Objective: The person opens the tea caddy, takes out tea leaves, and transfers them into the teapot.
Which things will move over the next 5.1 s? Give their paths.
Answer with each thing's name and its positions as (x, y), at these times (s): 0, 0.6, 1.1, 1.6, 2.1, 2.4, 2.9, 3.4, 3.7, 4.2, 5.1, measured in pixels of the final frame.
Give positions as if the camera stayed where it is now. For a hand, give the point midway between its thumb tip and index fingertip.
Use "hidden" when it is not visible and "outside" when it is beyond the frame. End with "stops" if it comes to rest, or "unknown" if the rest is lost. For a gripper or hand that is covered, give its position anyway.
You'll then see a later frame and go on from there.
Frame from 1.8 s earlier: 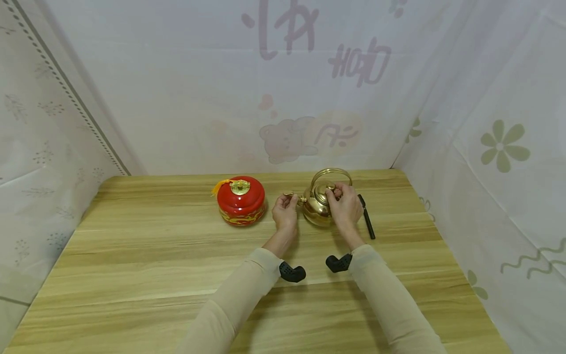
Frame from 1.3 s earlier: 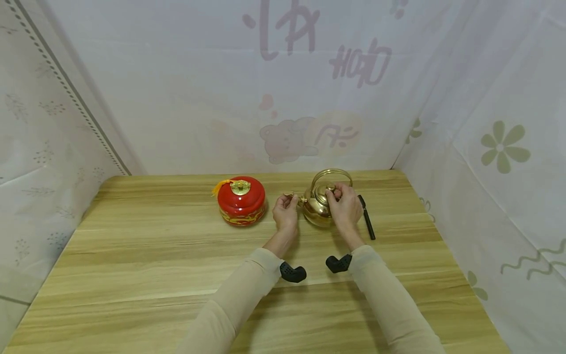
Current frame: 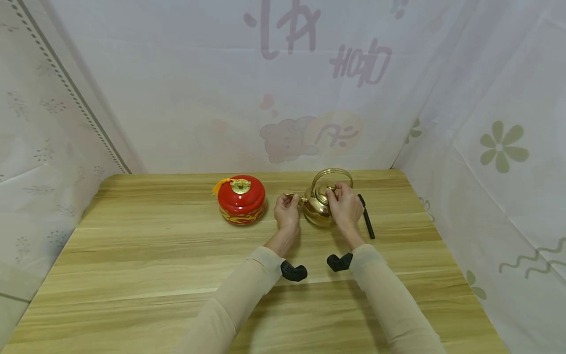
gold teapot lid: (326, 192) (329, 192) (338, 197) (349, 225) (346, 239) (346, 243) (345, 244) stops
left hand: (289, 195) (289, 196) (290, 195) (289, 194) (290, 194) (290, 194) (289, 194) (290, 194) (288, 194) (268, 207) (213, 195)
right hand: (325, 186) (326, 185) (338, 192) (347, 223) (345, 237) (344, 241) (343, 244) (343, 243) (345, 234) (304, 222) (257, 204)

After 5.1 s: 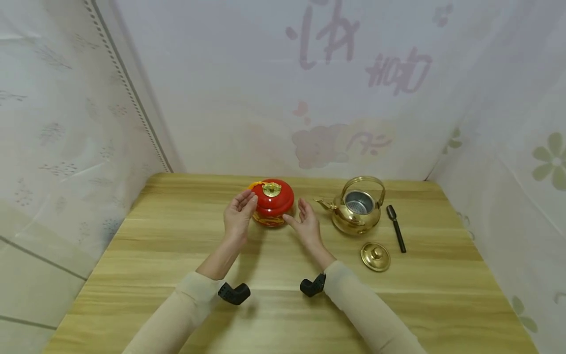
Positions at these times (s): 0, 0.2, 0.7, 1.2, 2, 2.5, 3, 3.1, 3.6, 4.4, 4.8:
red tea caddy lid with yellow tassel: (272, 193) (272, 193) (272, 193) (272, 193) (272, 194) (272, 194) (272, 194) (273, 194) (269, 187) (228, 193) (214, 207)
left hand: (246, 195) (246, 193) (250, 184) (260, 184) (266, 187) (266, 188) (266, 187) (265, 186) (260, 180) (217, 186) (204, 201)

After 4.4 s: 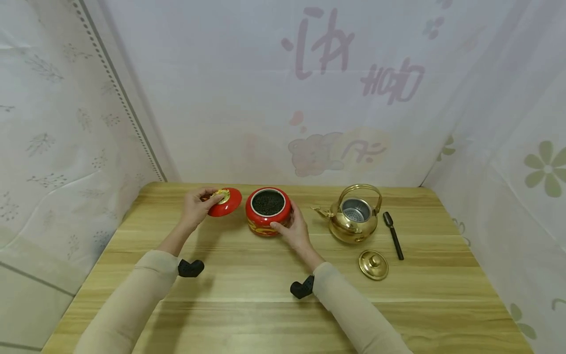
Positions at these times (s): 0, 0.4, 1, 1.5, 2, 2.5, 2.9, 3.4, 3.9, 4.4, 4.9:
red tea caddy lid with yellow tassel: (224, 202) (209, 216) (211, 225) stops
left hand: (213, 194) (199, 209) (202, 219) (202, 221) (205, 213) (234, 206) (243, 204) stops
right hand: (274, 211) (274, 211) (274, 211) (274, 211) (274, 211) (284, 215) (308, 221) (377, 225) (401, 231) (398, 238) (393, 241)

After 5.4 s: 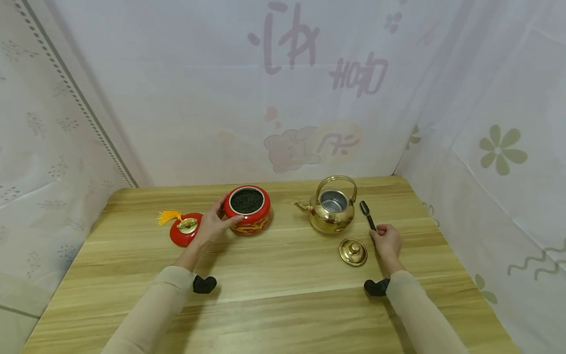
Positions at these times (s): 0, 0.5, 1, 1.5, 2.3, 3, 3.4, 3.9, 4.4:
dark tea scoop: (371, 223) (373, 223) (377, 223) (394, 219) (370, 205) (296, 213) (275, 207) (268, 205) (267, 203)
right hand: (370, 230) (370, 230) (374, 232) (390, 227) (371, 208) (304, 208) (281, 201) (275, 198) (272, 197)

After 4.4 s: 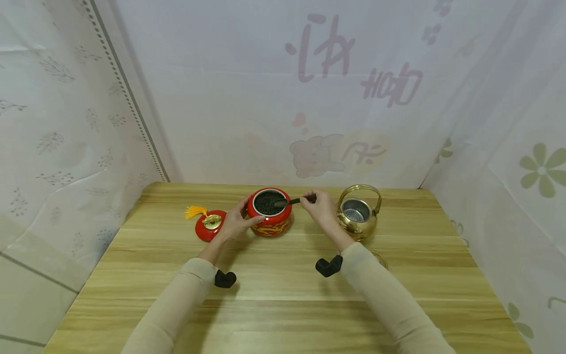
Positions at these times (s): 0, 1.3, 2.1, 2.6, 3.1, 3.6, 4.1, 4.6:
dark tea scoop: (294, 201) (281, 205) (281, 205) (284, 205) (287, 202) (289, 197) (298, 194) (321, 197)
scoopful of dark tea leaves: hidden hidden (267, 204) (268, 203) (269, 200) (271, 194) (276, 188) (298, 188)
right hand: (295, 199) (278, 204) (278, 204) (283, 203) (286, 201) (290, 196) (299, 194) (325, 197)

